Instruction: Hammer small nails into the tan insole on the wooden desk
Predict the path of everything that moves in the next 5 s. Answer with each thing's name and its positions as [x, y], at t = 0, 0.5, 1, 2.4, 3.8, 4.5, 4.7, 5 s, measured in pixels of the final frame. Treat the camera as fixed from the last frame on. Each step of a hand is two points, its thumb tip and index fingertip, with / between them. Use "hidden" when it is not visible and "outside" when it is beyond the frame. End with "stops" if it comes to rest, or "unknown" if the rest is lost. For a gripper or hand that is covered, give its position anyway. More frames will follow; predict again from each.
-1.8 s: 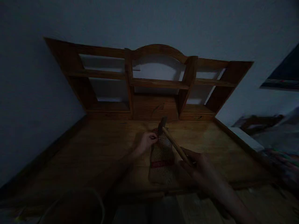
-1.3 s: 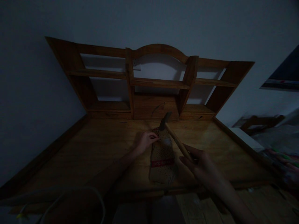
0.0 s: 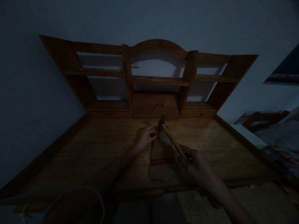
wooden-handled hammer: [177, 147] [183, 142] [182, 144] [183, 144] [194, 151] [201, 152] stops
left hand: [157, 136]/[158, 135] [155, 132]/[159, 127] [153, 133]/[160, 131] [152, 133]/[158, 126] [148, 126]/[149, 120] [123, 123]/[123, 122] [123, 123]/[123, 122] [132, 116]/[132, 117]
right hand: [178, 156]/[173, 145] [184, 152]/[180, 142] [182, 153]/[178, 145] [184, 154]/[180, 146] [193, 158]/[192, 153] [197, 156]/[197, 156] stops

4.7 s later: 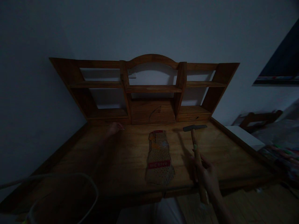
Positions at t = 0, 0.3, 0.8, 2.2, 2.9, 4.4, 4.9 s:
wooden-handled hammer: [197, 154] [198, 154] [196, 154] [194, 154] [174, 157] [171, 160] [177, 159]
left hand: [123, 129]/[122, 129] [130, 123]/[130, 123] [156, 142]/[154, 141] [157, 144]/[156, 144] [157, 144]/[156, 144] [155, 144]/[155, 144] [155, 143]/[154, 142]
right hand: [193, 158]/[194, 156] [193, 158]/[194, 158] [192, 159]/[194, 155] [191, 159]/[193, 155] [174, 170]/[173, 157] [173, 172]/[171, 158] [176, 169]/[175, 158]

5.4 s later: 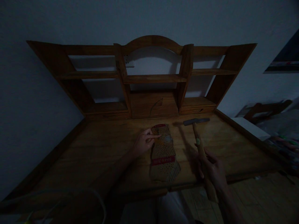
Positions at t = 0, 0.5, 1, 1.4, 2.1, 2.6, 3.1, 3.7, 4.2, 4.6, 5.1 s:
wooden-handled hammer: [201, 151] [192, 153] [178, 156] [175, 154] [176, 155] [175, 155] [175, 156] [175, 156] [182, 152] [196, 145] [191, 147]
left hand: [152, 140]/[159, 135] [155, 138]/[160, 132] [158, 139]/[157, 138] [157, 140]/[157, 140] [157, 140]/[156, 140] [157, 140]/[157, 140] [157, 140]/[156, 141] [158, 140]/[157, 140] [158, 137]/[155, 137] [119, 124]/[119, 123] [120, 125]/[121, 126]
right hand: [197, 154]/[195, 150] [189, 158]/[188, 152] [178, 167]/[177, 154] [176, 167]/[175, 154] [177, 167]/[175, 155] [177, 169]/[174, 155] [177, 168]/[175, 154] [177, 169]/[175, 155] [181, 163]/[178, 151] [194, 148]/[195, 146] [190, 150]/[187, 144]

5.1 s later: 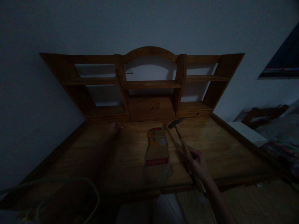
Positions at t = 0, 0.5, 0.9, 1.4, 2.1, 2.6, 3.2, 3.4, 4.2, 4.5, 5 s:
wooden-handled hammer: [185, 149] [186, 149] [186, 148] [185, 148] [186, 148] [176, 157] [172, 158] [170, 159] stops
small metal nail: hidden hidden [154, 138] [155, 141] [156, 142] [156, 143] [154, 143] [154, 144] [154, 144] [154, 144] hidden
left hand: [120, 128]/[121, 128] [138, 123]/[138, 122] [153, 138]/[152, 138] [155, 141]/[153, 140] [155, 142]/[154, 143] stops
right hand: [183, 152]/[182, 147] [184, 150]/[182, 146] [184, 151]/[182, 146] [184, 151]/[183, 146] [183, 152]/[182, 147] [174, 168]/[174, 154] [172, 171]/[172, 159] stops

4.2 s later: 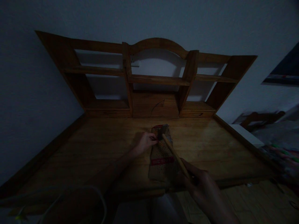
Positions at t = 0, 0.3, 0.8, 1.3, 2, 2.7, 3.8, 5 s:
wooden-handled hammer: [178, 159] [177, 158] [177, 157] [178, 156] [178, 158] [193, 156] [176, 158] [178, 152]
left hand: [158, 142]/[157, 141] [159, 142]/[157, 141] [158, 141]/[157, 141] [158, 142]/[156, 141] [158, 142]/[156, 142] [154, 139]/[162, 136] [158, 141]/[157, 140] [158, 142]/[155, 141]
right hand: [180, 172]/[179, 158] [181, 171]/[178, 159] [181, 170]/[178, 159] [182, 170]/[178, 158] [181, 170]/[177, 156] [194, 169]/[191, 157] [177, 172]/[174, 158] [178, 163]/[177, 151]

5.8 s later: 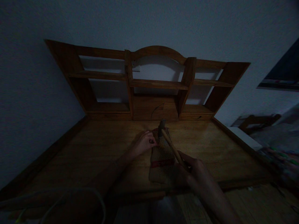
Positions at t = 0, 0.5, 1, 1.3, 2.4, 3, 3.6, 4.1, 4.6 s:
wooden-handled hammer: [176, 152] [174, 149] [174, 147] [174, 146] [171, 143] [173, 143] [173, 150] [175, 152] [176, 154]
right hand: [178, 163]/[172, 150] [177, 157]/[171, 146] [174, 155]/[170, 145] [174, 154]/[170, 144] [171, 150]/[168, 146] [171, 150]/[168, 142] [172, 156]/[169, 147] [174, 160]/[170, 150] [175, 163]/[171, 151]

